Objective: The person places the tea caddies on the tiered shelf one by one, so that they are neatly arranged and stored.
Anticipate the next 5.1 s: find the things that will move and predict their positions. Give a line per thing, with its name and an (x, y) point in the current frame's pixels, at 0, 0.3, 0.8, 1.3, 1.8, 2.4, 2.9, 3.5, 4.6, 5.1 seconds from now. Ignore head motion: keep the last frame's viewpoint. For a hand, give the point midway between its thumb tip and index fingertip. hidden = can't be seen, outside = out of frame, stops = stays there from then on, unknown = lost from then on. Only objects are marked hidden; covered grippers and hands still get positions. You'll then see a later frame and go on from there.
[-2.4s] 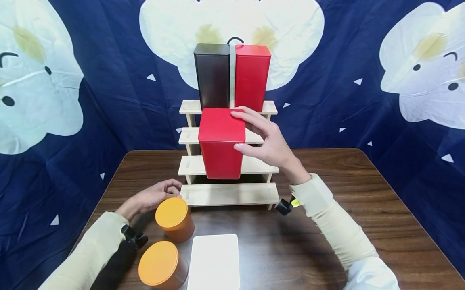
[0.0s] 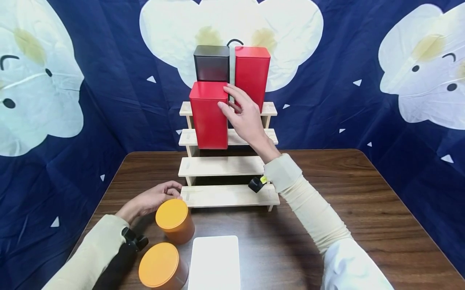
right hand: (215, 95) (215, 94) (215, 94) (219, 102) (227, 116) (231, 141) (229, 174) (226, 213) (220, 273) (220, 273)

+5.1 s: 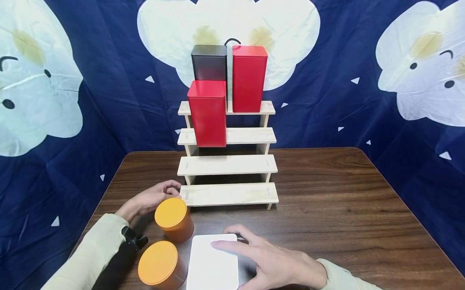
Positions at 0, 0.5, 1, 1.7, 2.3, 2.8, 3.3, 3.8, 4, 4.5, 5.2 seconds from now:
white rectangular tea tin: (213, 263) (212, 264) (213, 262) (216, 259) (220, 249) (230, 232) (240, 212) (247, 197) (248, 190) (252, 173) (253, 152)
right hand: (218, 270) (217, 275) (219, 273) (222, 264) (226, 251) (234, 231) (244, 208) (250, 188) (253, 181) (257, 163) (259, 140)

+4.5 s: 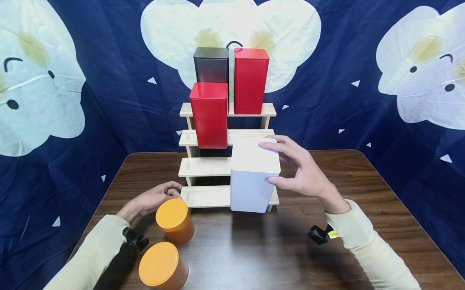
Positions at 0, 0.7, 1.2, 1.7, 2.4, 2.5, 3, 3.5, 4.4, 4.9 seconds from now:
white rectangular tea tin: (254, 174) (255, 153) (254, 140) (252, 131) (252, 127) (251, 126) (253, 120) (252, 118) stops
right hand: (259, 164) (261, 141) (260, 127) (259, 118) (258, 110) (258, 109) (261, 103) (261, 102) (259, 98) (259, 98)

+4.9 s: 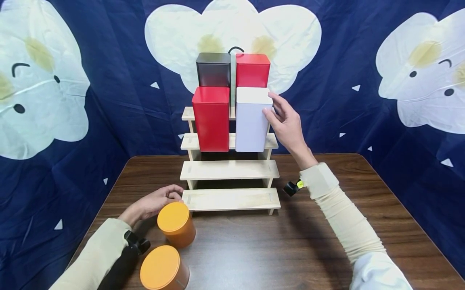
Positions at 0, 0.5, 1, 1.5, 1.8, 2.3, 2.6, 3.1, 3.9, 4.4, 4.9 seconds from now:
right hand: (260, 102) (261, 102) (262, 102) (266, 104) (257, 115) (227, 150) (207, 169) (186, 195) (166, 217) (165, 222) (169, 221)

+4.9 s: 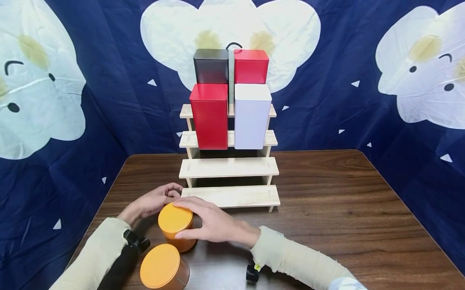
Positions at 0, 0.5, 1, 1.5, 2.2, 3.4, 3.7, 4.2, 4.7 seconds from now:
orange round tea tin: (178, 226) (187, 204) (201, 188) (204, 186) stops
orange round tea tin: (165, 269) (165, 269) (165, 269) (165, 269) (165, 269) (165, 269) (165, 269) (163, 271) (172, 257)
right hand: (168, 220) (179, 199) (191, 181) (194, 177) (194, 176) (155, 245) (153, 265) (153, 269) (163, 256)

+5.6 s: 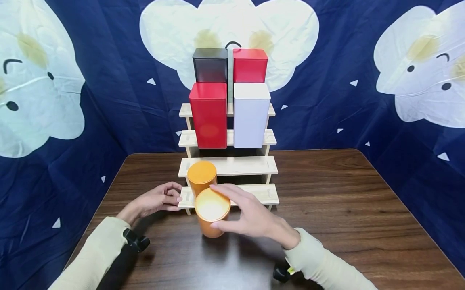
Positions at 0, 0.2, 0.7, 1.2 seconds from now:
orange round tea tin: (213, 213) (222, 206) (237, 193) (247, 184)
right hand: (205, 207) (214, 200) (230, 185) (239, 174)

